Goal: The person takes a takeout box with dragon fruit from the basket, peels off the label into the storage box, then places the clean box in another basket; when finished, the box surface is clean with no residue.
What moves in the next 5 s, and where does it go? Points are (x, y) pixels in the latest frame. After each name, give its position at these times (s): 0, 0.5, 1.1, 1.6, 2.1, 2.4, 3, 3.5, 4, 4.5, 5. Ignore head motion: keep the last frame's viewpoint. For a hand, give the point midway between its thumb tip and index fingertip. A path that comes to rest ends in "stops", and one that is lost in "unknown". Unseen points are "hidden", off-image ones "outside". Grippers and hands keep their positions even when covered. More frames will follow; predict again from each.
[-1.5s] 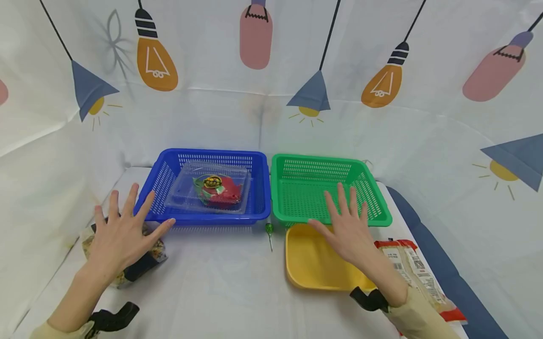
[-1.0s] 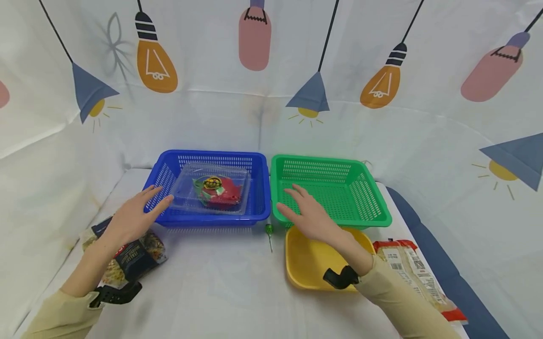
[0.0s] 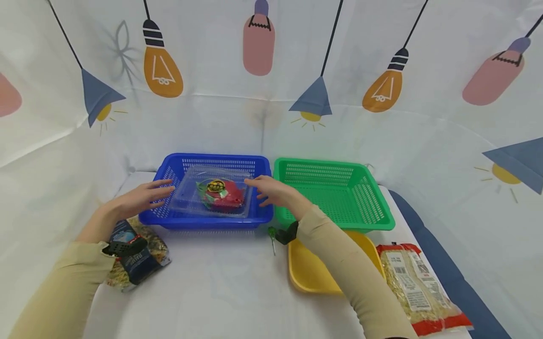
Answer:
clear plastic takeout box with dragon fruit: (213, 191) (213, 191) (214, 191) (215, 191) (215, 192) (214, 190) (213, 185) (217, 186) (217, 193) (218, 204) (217, 221)
round black and yellow label sticker: (216, 186) (216, 186) (216, 185) (216, 185) (216, 185) (215, 183) (216, 178) (220, 179) (222, 184) (223, 195) (223, 212)
left hand: (168, 186) (172, 183) (178, 186) (179, 188) (179, 188) (178, 185) (176, 177) (178, 176) (176, 181) (173, 189) (174, 203)
right hand: (249, 181) (245, 184) (243, 179) (244, 178) (244, 179) (245, 177) (247, 174) (254, 173) (257, 177) (261, 189) (263, 206)

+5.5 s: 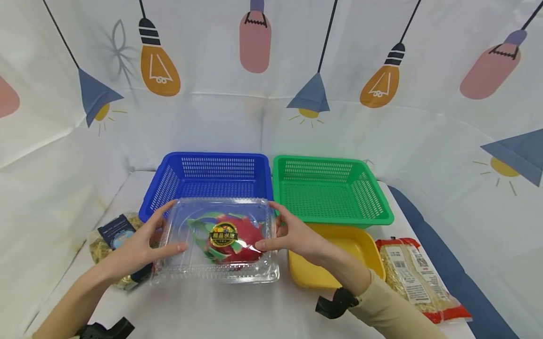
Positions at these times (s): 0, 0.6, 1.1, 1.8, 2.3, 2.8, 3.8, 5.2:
clear plastic takeout box with dragon fruit: (218, 239) (216, 263) (220, 269) (222, 264) stops
round black and yellow label sticker: (223, 234) (222, 259) (225, 265) (223, 260) (223, 260) (223, 260) (222, 260) (269, 247)
left hand: (178, 221) (177, 246) (185, 252) (187, 246) stops
right hand: (263, 222) (260, 247) (259, 253) (256, 249) (241, 254) (220, 263) (222, 256) (271, 246)

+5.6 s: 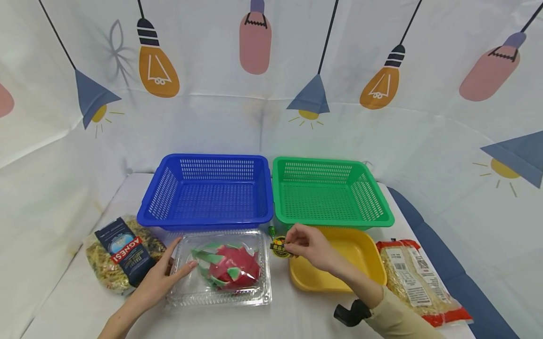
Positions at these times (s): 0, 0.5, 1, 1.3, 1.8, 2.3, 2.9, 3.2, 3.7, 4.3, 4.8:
round black and yellow label sticker: (282, 247) (294, 243) (303, 247) (302, 251) stops
right hand: (286, 249) (297, 250) (308, 252) (308, 254) (310, 259) (304, 258) (315, 259) (320, 261) (301, 253) (266, 250) (259, 251)

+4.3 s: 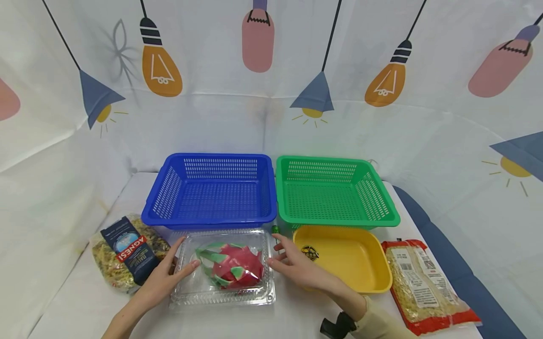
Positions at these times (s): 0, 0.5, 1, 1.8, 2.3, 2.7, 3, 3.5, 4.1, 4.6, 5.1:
clear plastic takeout box with dragon fruit: (224, 266) (223, 266) (224, 266) (230, 267) (246, 262) (258, 253) (267, 248) (282, 238) (297, 222) (307, 212) (317, 199)
left hand: (188, 251) (188, 251) (188, 250) (188, 248) (202, 241) (213, 234) (222, 227) (238, 217) (255, 204) (266, 194) (278, 181)
right hand: (269, 250) (263, 251) (263, 251) (274, 252) (291, 245) (305, 238) (315, 232) (330, 225) (344, 209) (352, 198) (360, 188)

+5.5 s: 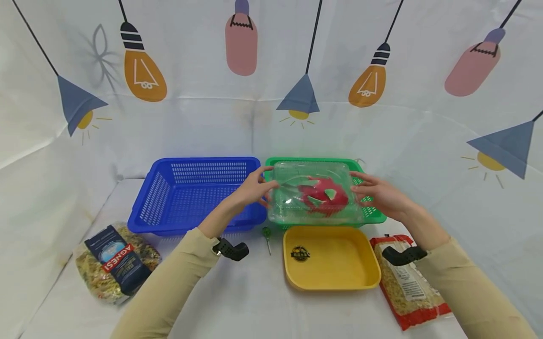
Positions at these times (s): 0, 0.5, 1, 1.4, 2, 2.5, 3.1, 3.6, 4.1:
left hand: (277, 175) (280, 172) (287, 191) (288, 188) (289, 190) (290, 186) (292, 193) (294, 199) (296, 193)
right hand: (354, 181) (354, 176) (353, 181) (353, 187) (349, 191) (349, 190) (349, 188) (348, 190) (348, 194)

